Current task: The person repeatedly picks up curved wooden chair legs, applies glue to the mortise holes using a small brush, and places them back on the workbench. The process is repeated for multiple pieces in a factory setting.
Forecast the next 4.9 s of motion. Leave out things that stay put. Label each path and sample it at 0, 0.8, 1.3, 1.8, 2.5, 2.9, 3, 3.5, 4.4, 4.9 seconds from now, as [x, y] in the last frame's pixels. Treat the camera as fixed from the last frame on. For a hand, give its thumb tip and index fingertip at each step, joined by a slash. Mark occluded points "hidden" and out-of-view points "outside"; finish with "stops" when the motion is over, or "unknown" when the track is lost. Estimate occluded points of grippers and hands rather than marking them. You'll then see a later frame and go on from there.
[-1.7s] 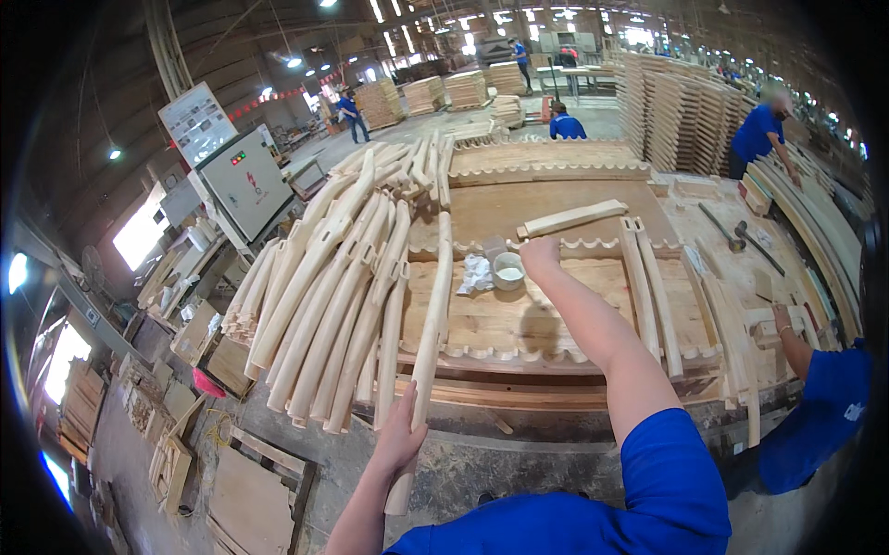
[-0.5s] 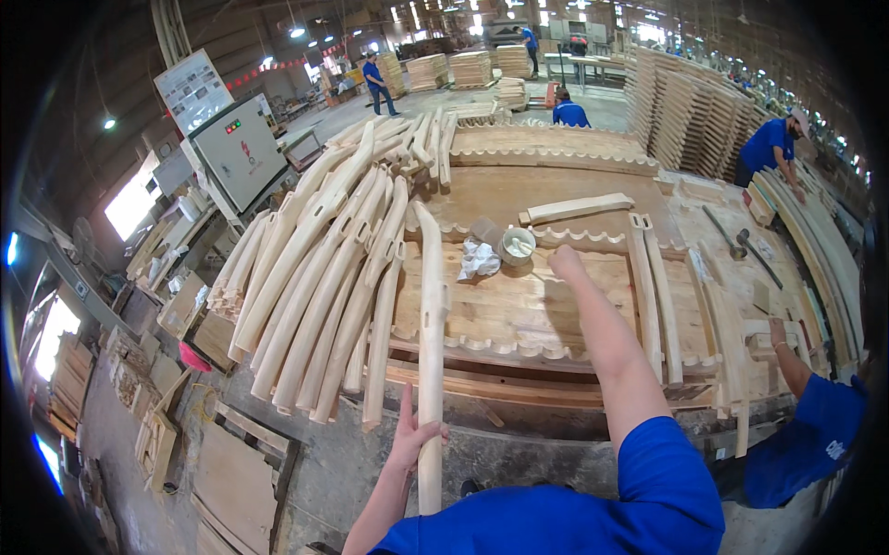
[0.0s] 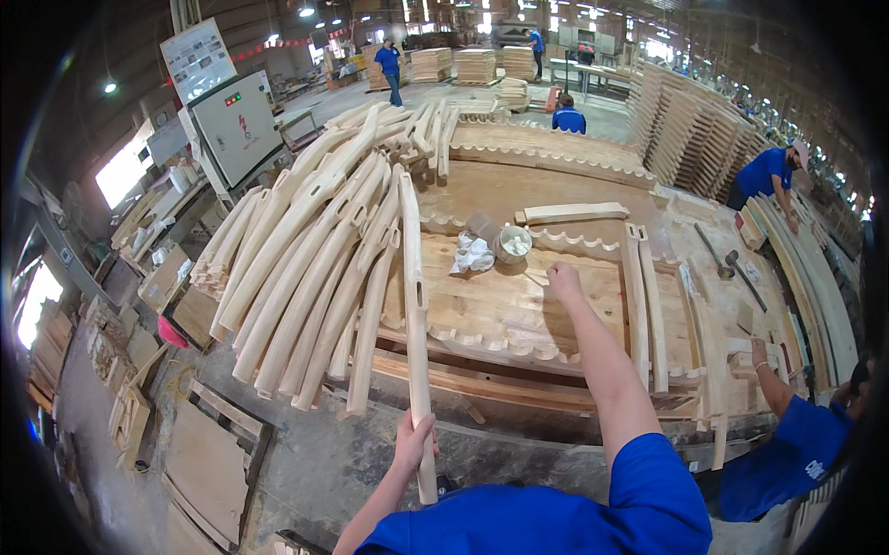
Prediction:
small glue brush: [540, 273] [539, 258] [456, 288] [453, 283] [451, 284] [455, 283] [455, 283] [455, 295] [455, 298] [426, 247]
right hand: [545, 270]/[547, 269] [538, 263]/[540, 260] [471, 287]/[473, 288] [462, 289]/[466, 286] [462, 291]/[466, 289] [468, 292]/[472, 290] [466, 290]/[470, 288] [468, 298]/[472, 297] [467, 297]/[471, 297] [422, 277]/[422, 274]

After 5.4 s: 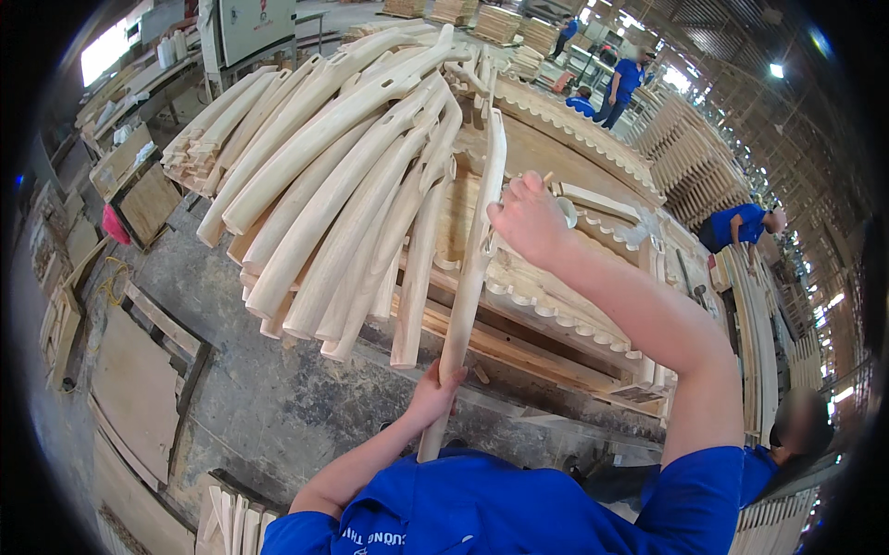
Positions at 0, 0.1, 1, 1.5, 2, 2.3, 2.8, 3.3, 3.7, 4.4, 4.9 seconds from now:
curved wooden chair leg: [478, 253] [479, 250] [478, 251] [478, 252] [578, 253] [688, 331] [683, 337] [708, 325] stops
small glue brush: [528, 194] [532, 187] [547, 200] [541, 167] [660, 337] [710, 446] [705, 487] [702, 421] [669, 373] [620, 301] [593, 214]
crumpled white rag: [519, 211] [519, 211] [519, 211] [519, 211] [519, 211] [519, 211] [519, 211] [519, 211] [519, 211] [529, 214] [538, 203]
left hand: [465, 370]/[454, 364] [465, 370]/[454, 365] [454, 373]/[449, 369] [457, 380]/[451, 367] [527, 387]/[517, 354] [662, 402]/[654, 384] [675, 394]/[668, 398] [530, 180]/[519, 176] [536, 179]/[535, 175] [512, 219]/[513, 212] [484, 177]/[480, 158]
right hand: [510, 215]/[513, 215] [513, 207]/[515, 206] [525, 214]/[524, 213] [512, 193]/[512, 190] [662, 330]/[655, 334] [704, 451]/[698, 452] [695, 498]/[689, 498] [692, 431]/[688, 433] [664, 385]/[662, 388] [628, 316]/[623, 318] [606, 223]/[604, 224]

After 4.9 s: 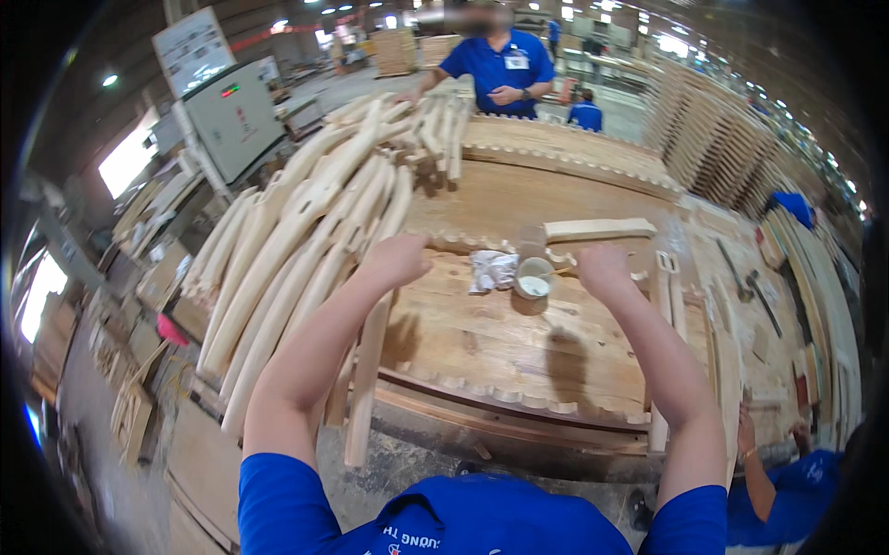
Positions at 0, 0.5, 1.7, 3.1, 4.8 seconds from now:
curved wooden chair leg: [299, 215] [278, 232] [442, 326] [424, 311] [448, 337]
small glue brush: [567, 258] [547, 247] [490, 275] [568, 301] [510, 242]
left hand: [423, 265]/[418, 244] [257, 299]/[232, 285] [436, 459]/[433, 448] [407, 449]/[394, 412] [426, 471]/[439, 461]
right hand: [584, 265]/[585, 265] [576, 255]/[574, 253] [465, 297]/[472, 304] [555, 292]/[544, 301] [531, 263]/[531, 261]

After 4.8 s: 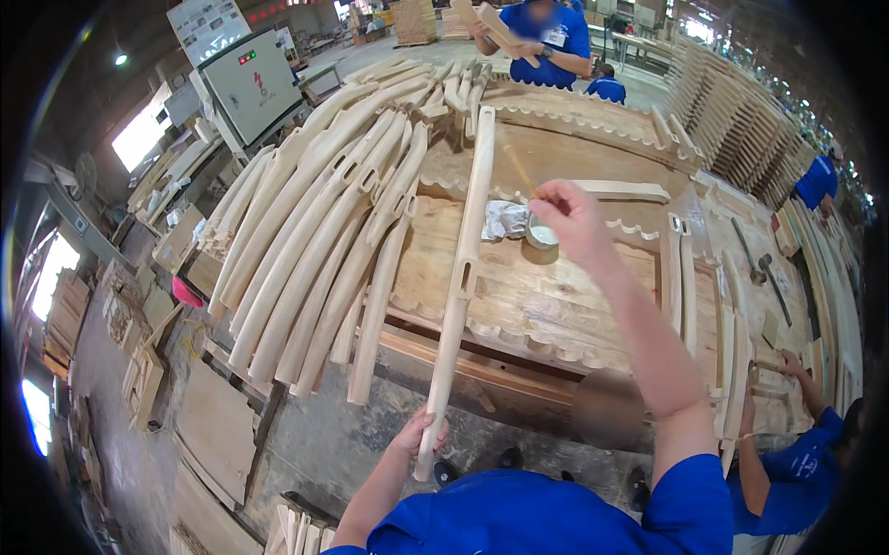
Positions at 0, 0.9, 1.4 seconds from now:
small glue brush: [525, 180] [464, 237] [510, 211]
right hand: [545, 201]/[545, 201] [455, 245]/[462, 246] [493, 217]/[497, 221]

